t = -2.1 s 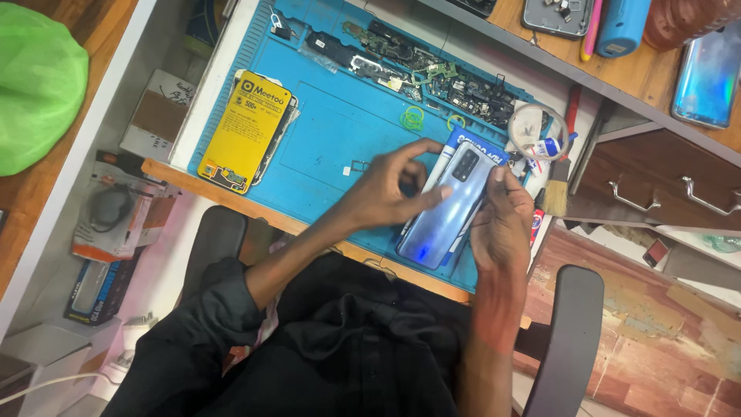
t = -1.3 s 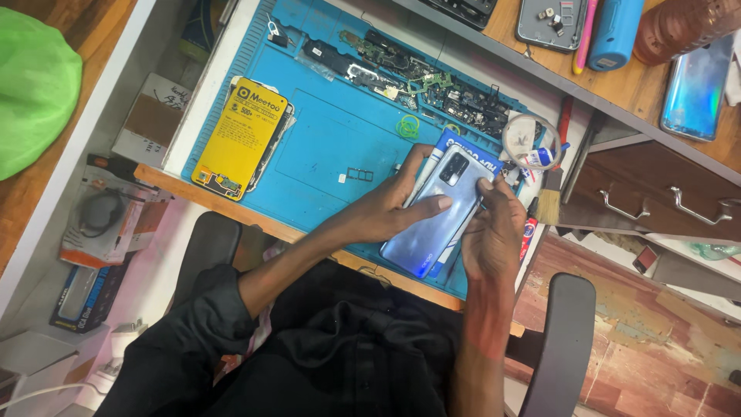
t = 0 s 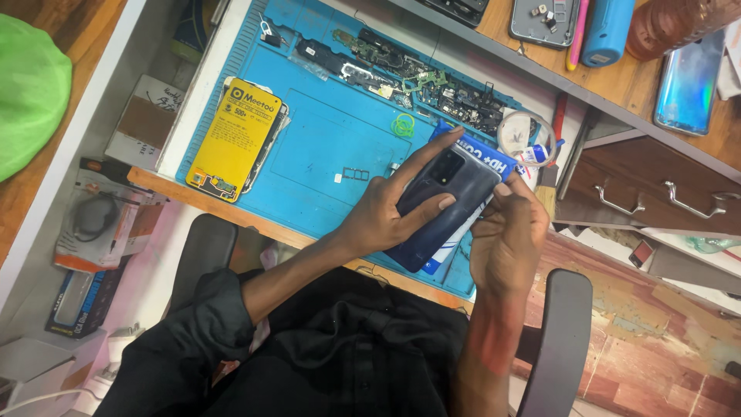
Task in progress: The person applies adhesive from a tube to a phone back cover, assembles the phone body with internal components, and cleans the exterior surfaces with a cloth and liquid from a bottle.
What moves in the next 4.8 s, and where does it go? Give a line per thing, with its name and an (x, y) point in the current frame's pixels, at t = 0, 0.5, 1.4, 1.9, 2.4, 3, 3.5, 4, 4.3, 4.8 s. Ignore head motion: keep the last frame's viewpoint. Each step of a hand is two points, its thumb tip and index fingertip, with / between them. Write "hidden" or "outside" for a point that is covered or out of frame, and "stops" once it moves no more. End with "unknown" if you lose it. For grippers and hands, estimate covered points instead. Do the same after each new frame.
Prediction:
blue smartphone: (443, 208) (439, 207) (437, 201) (431, 197) (430, 195) (445, 204) (440, 205) (467, 195) (452, 198) (454, 196)
blue and white display packet: (477, 152) (475, 148) (472, 140) (467, 133) (466, 131) (461, 131) (452, 135) (449, 186) (434, 178) (436, 177)
left hand: (451, 202)/(453, 133) (446, 198)/(445, 127) (441, 184)/(441, 119) (439, 177)/(437, 115) (433, 175)/(431, 112) (435, 190)/(435, 136) (432, 174)/(425, 125) (425, 179)/(403, 195) (442, 208)/(446, 204) (441, 220)/(448, 193)
right hand: (504, 188)/(491, 167) (498, 175)/(479, 158) (459, 196)/(478, 153) (452, 190)/(459, 156) (440, 198)/(444, 167) (470, 202)/(458, 171) (465, 203)/(455, 174) (490, 191)/(471, 163) (477, 193)/(464, 168) (480, 192)/(468, 168)

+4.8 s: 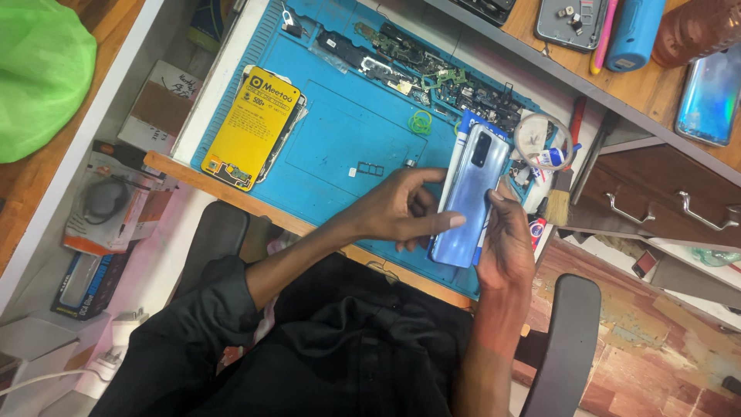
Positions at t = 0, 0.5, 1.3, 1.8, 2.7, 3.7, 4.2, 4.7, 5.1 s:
blue smartphone: (470, 196) (473, 193) (463, 199) (467, 197) (442, 172) (425, 164) (405, 148) (422, 158) (421, 167)
blue and white display packet: (453, 176) (457, 174) (442, 166) (444, 160) (412, 151) (466, 146) (446, 134) (391, 109) (395, 167)
left hand: (459, 219)/(465, 192) (460, 223)/(470, 186) (455, 194)/(447, 139) (453, 189)/(450, 139) (444, 169)/(449, 148) (434, 156)/(418, 128) (416, 141)/(408, 119) (435, 157)/(424, 125) (411, 148)/(452, 162)
right hand: (495, 193)/(483, 169) (497, 190)/(480, 166) (497, 194)/(481, 171) (501, 199)/(481, 176) (459, 211)/(454, 176) (423, 203)/(433, 168) (419, 203)/(428, 175) (438, 188)/(437, 175) (439, 193)/(426, 182)

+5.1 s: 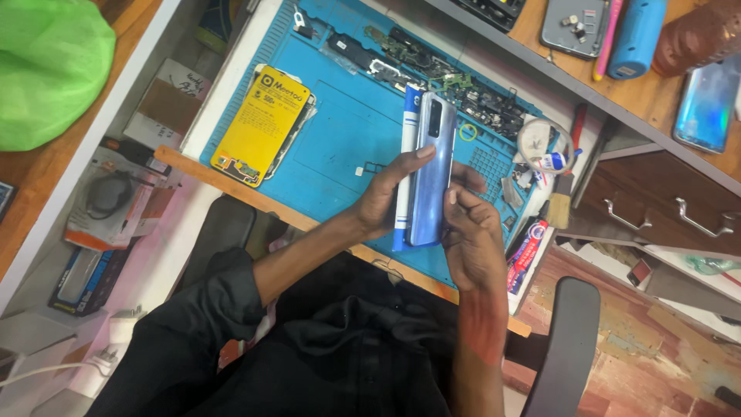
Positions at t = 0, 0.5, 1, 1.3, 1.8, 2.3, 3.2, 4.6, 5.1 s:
blue smartphone: (432, 169) (406, 152) (388, 142) (382, 140) (421, 152) (441, 159) (466, 150) (543, 215) (451, 189)
blue and white display packet: (406, 168) (388, 134) (361, 125) (350, 120) (404, 142) (426, 157) (436, 163) (483, 184) (483, 184)
clear screen protective film: hidden hidden hidden hidden hidden hidden hidden (543, 215) (451, 189)
left hand: (424, 149)/(463, 165) (413, 143)/(414, 98) (376, 116)/(403, 102) (366, 113)/(397, 100) (420, 152)/(384, 96) (422, 146)/(431, 125) (434, 151)/(438, 122) (473, 197)/(467, 132) (427, 157)/(477, 158)
right hand: (448, 195)/(435, 184) (401, 226)/(418, 200) (393, 227)/(412, 195) (390, 220)/(400, 196) (413, 207)/(434, 175) (430, 209)/(452, 178) (460, 186)/(466, 156) (555, 229)/(563, 206) (467, 198)/(485, 191)

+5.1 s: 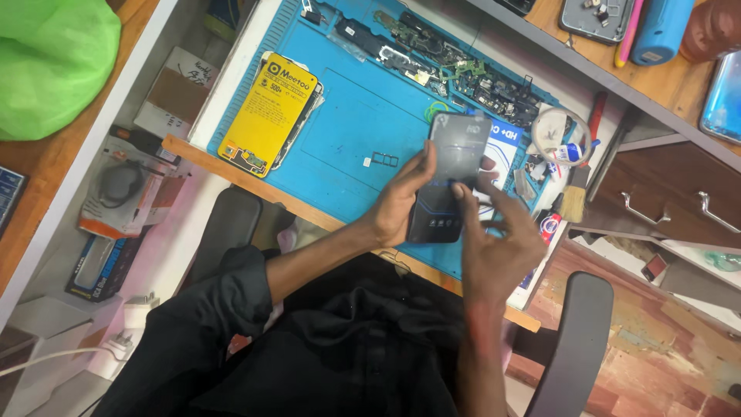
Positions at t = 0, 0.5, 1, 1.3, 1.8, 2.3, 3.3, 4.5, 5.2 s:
blue smartphone: (449, 177) (444, 186) (405, 143) (397, 134) (403, 144) (390, 131) (339, 92) (349, 89) (322, 87)
clear screen protective film: (449, 177) (446, 185) (498, 256) (489, 184) (476, 173) (470, 171) (450, 180) hidden hidden
black SIM tray: (386, 159) (386, 159) (386, 159) (386, 159) (386, 159) (386, 159) (386, 159) (389, 105) (368, 82)
small white SIM card: (367, 161) (367, 161) (367, 161) (367, 161) (367, 161) (367, 161) (367, 161) hidden (386, 159)
left hand: (424, 145)/(476, 146) (419, 143)/(478, 159) (368, 98)/(426, 101) (358, 88)/(418, 83) (375, 94)/(428, 105) (357, 83)/(415, 94) (289, 52)/(352, 41) (383, 84)/(381, 97) (353, 71)/(356, 86)
right hand: (465, 186)/(484, 179) (486, 144)/(493, 137) (561, 235)/(572, 231) (530, 138)/(531, 139) (512, 122)/(515, 121) (499, 123)/(507, 124) (467, 134)/(467, 119) (398, 107)/(404, 98) (389, 163)/(392, 154)

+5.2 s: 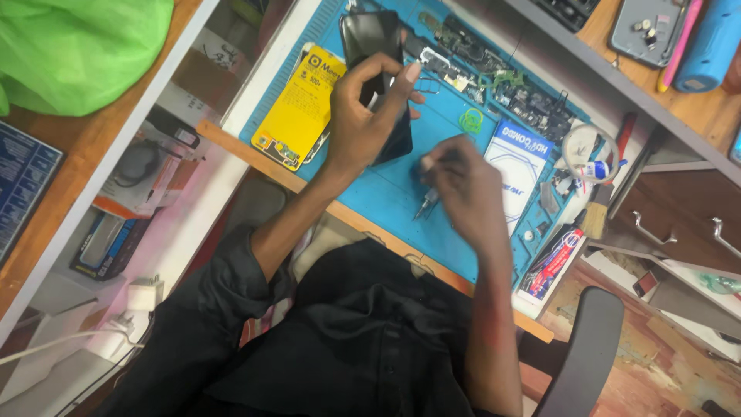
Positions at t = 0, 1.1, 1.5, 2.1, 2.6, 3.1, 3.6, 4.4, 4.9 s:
blue smartphone: (377, 86) (402, 96) (408, 99) (406, 101) (412, 102) (415, 103) (418, 106) (419, 108) (422, 110)
black SIM tray: (426, 86) (449, 117) (452, 120) (452, 122) (456, 127) (456, 128) (456, 131) stops
small white SIM card: (426, 164) hidden hidden (468, 139) (463, 139) stops
left hand: (416, 73)/(412, 88) (447, 106)/(434, 115) (450, 111)/(437, 119) (448, 112)/(436, 120) (451, 117)/(440, 125) (454, 120)/(439, 125) (456, 124)/(441, 130) (457, 126)/(445, 133) (459, 131)/(443, 130)
right hand: (428, 169)/(433, 160) (479, 133)/(471, 137) (454, 146)/(446, 122) (475, 142)/(473, 124) (463, 140)/(486, 107) (465, 139)/(484, 108) (463, 140)/(468, 122) (463, 145)/(465, 131) (466, 142)/(469, 128)

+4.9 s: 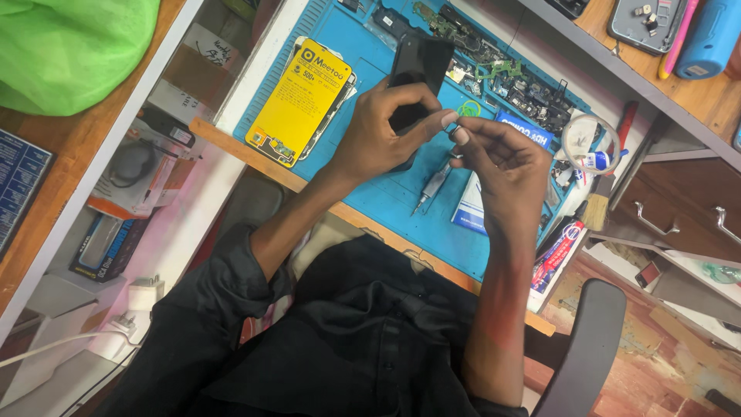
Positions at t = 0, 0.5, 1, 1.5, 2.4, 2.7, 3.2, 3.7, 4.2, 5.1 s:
blue smartphone: (415, 102) (414, 102) (408, 103) (420, 116) (464, 141) (463, 141) (458, 139) (470, 144) (459, 152) (435, 146)
black SIM tray: (452, 127) (451, 129) (448, 121) (452, 128) (432, 89) (431, 91) (427, 91) hidden hidden hidden
small white SIM card: (454, 130) (453, 133) (449, 119) (455, 130) (435, 89) (433, 91) hidden hidden hidden hidden
silver precision screwdriver: (435, 183) (435, 183) (435, 183) (435, 183) (435, 183) (435, 183) (435, 183) (435, 183) (435, 183) (604, 146)
left hand: (453, 122)/(437, 122) (450, 129)/(444, 116) (447, 118)/(442, 115) (443, 129)/(447, 124) (422, 88)/(427, 87) (420, 89)/(424, 88) (424, 88)/(417, 94) (426, 99)/(446, 71) (443, 112)/(476, 65) (444, 112)/(456, 96)
right hand: (460, 134)/(463, 120) (455, 132)/(468, 107) (460, 148)/(453, 130) (430, 142)/(430, 117) (475, 150)/(474, 118) (475, 150)/(474, 119) (467, 151)/(481, 118) (481, 156)/(483, 121) (470, 167)/(464, 130) (586, 150)/(594, 141)

